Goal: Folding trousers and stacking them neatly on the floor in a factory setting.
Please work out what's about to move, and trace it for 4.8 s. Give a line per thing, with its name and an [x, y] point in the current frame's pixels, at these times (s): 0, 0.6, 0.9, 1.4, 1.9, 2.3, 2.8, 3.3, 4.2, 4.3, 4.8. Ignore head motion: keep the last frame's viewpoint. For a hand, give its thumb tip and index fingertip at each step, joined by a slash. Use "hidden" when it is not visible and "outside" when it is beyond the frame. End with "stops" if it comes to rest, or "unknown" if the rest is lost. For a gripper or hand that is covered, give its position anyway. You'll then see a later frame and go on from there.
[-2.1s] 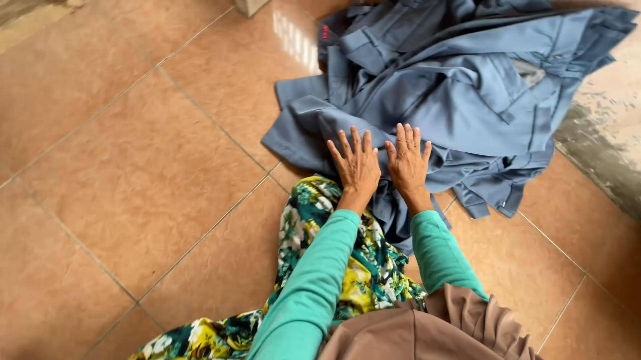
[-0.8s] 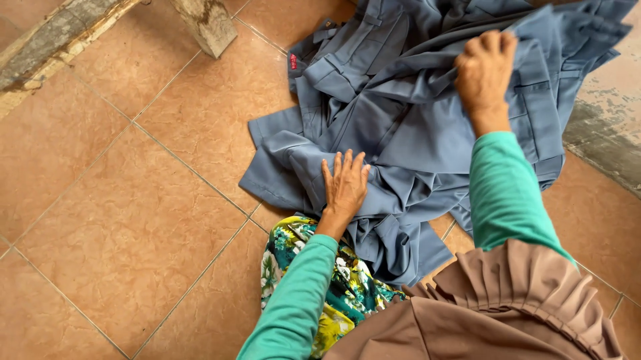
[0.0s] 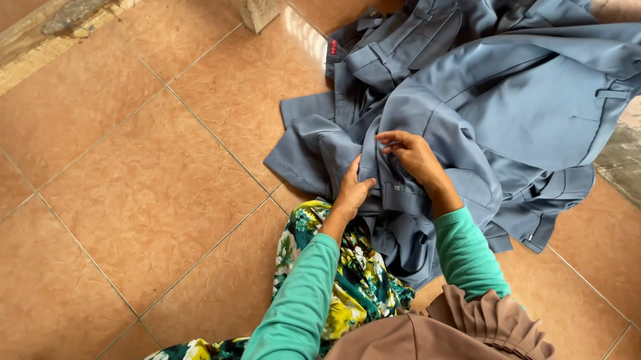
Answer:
blue-gray trousers: [446, 150] [429, 146] [424, 151] [388, 170] [372, 164] [348, 147] [225, 181] [210, 227] [190, 255] [190, 254] [158, 269]
left hand: [374, 177]/[362, 154] [350, 171]/[353, 158] [359, 177]/[350, 161] [299, 156]/[306, 141] [267, 147]/[273, 132] [239, 147]/[243, 130] [121, 242]/[124, 235] [116, 315]/[118, 310] [178, 261]/[194, 261] [173, 264]/[189, 263] [115, 297]/[138, 290]
right hand: [394, 151]/[379, 137] [368, 162]/[367, 157] [362, 156]/[359, 154] [335, 152]/[327, 142] [386, 117]/[385, 115] [363, 84]/[355, 79] [261, 174]/[261, 177] [220, 244]/[222, 246] [216, 264]/[218, 261] [212, 259]/[215, 258] [220, 238]/[219, 239]

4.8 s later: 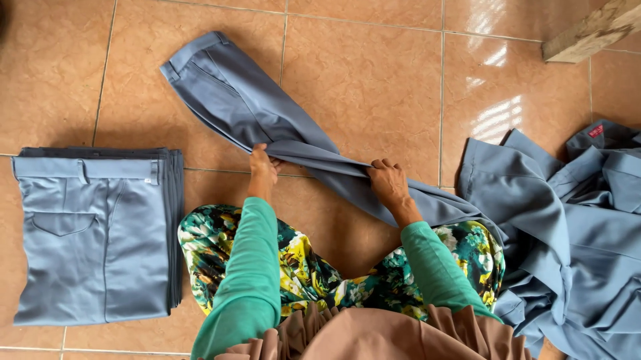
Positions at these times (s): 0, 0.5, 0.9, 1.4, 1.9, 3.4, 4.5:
blue-gray trousers: [306, 150] [285, 150] [285, 144] [284, 124] [285, 128] [267, 96] [252, 123]
left hand: [264, 139]/[268, 148] [245, 146]/[244, 160] [343, 157]/[355, 180] [282, 112]/[302, 112] [276, 131]/[277, 143] [210, 92]/[232, 84] [300, 144]/[306, 133]
right hand: [373, 174]/[369, 174] [383, 174]/[377, 171] [380, 205]/[368, 196] [378, 190]/[371, 183] [388, 200]/[388, 193] [427, 156]/[431, 152] [395, 175]/[408, 169]

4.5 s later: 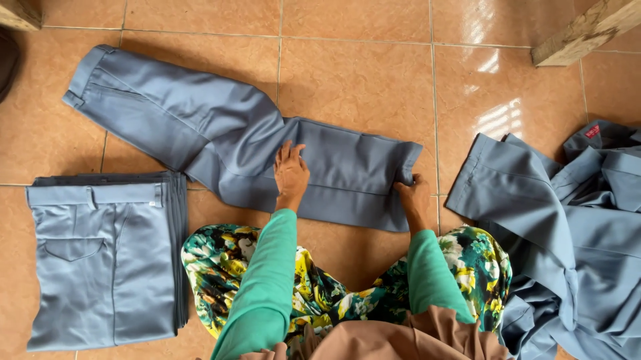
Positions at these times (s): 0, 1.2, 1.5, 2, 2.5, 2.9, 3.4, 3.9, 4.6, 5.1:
blue-gray trousers: [250, 142] [243, 137] [241, 133] [247, 143] [313, 150] [322, 160] [294, 153] [287, 152] [304, 163] [304, 163]
left hand: [299, 159]/[303, 148] [264, 112]/[263, 112] [276, 118]/[276, 106] [289, 158]/[288, 146] [364, 190]/[361, 171] [408, 207]/[409, 202] [304, 171]/[301, 164] [280, 178]/[278, 165] [335, 181]/[335, 163] [328, 162]/[325, 145]
right hand: [393, 185]/[406, 179] [400, 182]/[404, 181] [403, 184]/[411, 184] [400, 190]/[411, 188] [507, 206]/[504, 193] [464, 164]/[467, 150] [400, 184]/[404, 172] [401, 197]/[412, 187] [399, 176]/[409, 157] [422, 160]/[434, 147]

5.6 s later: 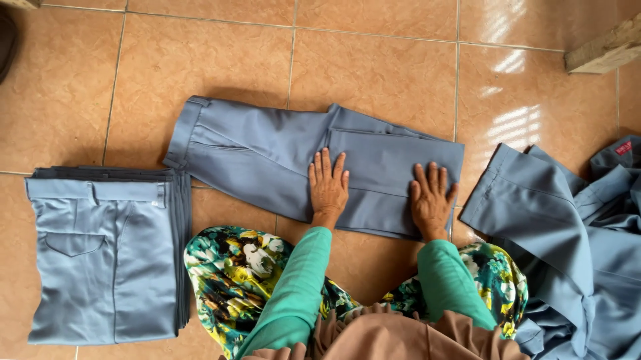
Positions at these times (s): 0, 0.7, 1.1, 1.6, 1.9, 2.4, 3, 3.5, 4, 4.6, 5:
blue-gray trousers: [316, 168] [327, 165] [354, 164] [325, 142] [329, 151] [333, 151] [332, 156] [385, 186] [353, 175] [352, 178] [363, 183]
left hand: [347, 171]/[342, 153] [226, 134]/[184, 129] [226, 134]/[223, 150] [212, 125]/[189, 112] [244, 143]/[237, 127] [351, 186]/[351, 166] [334, 197]/[333, 175] [410, 247]/[415, 233] [290, 183]/[287, 182] [291, 198]/[276, 187] [327, 204]/[325, 180]
right hand: [413, 184]/[417, 166] [425, 182]/[431, 165] [444, 183]/[452, 168] [443, 182]/[449, 166] [441, 181]/[448, 165] [465, 190]/[476, 176] [453, 195]/[463, 195] [464, 194]/[476, 186] [333, 208]/[333, 201] [384, 221]/[384, 209] [395, 210]/[397, 199]

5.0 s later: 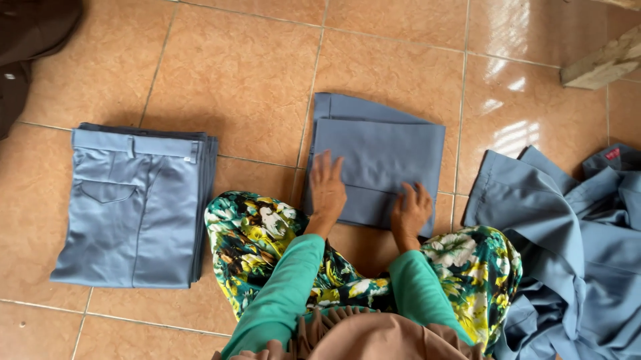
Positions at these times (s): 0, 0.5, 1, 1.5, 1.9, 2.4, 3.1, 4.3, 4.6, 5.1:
blue-gray trousers: [375, 165] [369, 162] [369, 162] [369, 162] [369, 162] [369, 162] [374, 162] [343, 167] [347, 161] [355, 171]
left hand: [340, 182]/[341, 158] [354, 179]/[354, 160] [351, 178]/[353, 159] [349, 178]/[352, 158] [349, 177]/[351, 157] [352, 178]/[353, 159] [333, 187]/[301, 172] [390, 181]/[387, 188] [381, 231]/[387, 232] [300, 183]/[277, 179]
right hand: [402, 195]/[404, 183] [404, 179]/[415, 164] [401, 167]/[406, 152] [406, 137]/[420, 123] [360, 172]/[368, 154] [379, 193]/[394, 175] [378, 215]/[407, 182] [384, 200]/[384, 198] [384, 205]/[381, 200] [402, 208]/[415, 196]

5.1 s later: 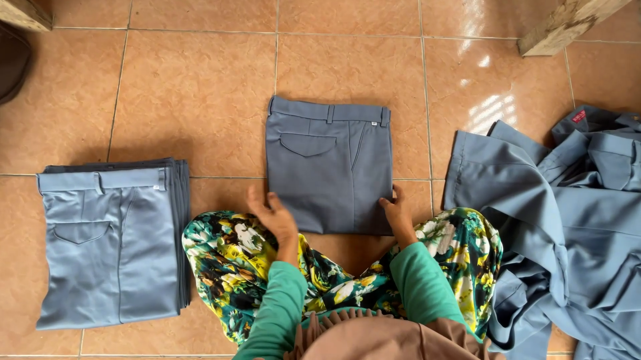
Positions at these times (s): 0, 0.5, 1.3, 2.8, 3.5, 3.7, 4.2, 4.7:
blue-gray trousers: [330, 168] [329, 163] [331, 164] [64, 237] [109, 244] [113, 243] [90, 253] [90, 253]
left hand: [271, 189]/[248, 188] [331, 176]/[328, 158] [344, 209]/[345, 222] [64, 316]/[51, 307] [122, 316]/[100, 324] [127, 316]/[106, 330] [131, 242]/[94, 239] [144, 237]/[111, 232]
right hand: [380, 198]/[392, 184] [353, 181]/[360, 160] [373, 196]/[395, 178] [105, 145]/[140, 114] [167, 189]/[180, 176] [167, 191]/[187, 170] [134, 223]/[109, 205] [142, 233]/[117, 217]

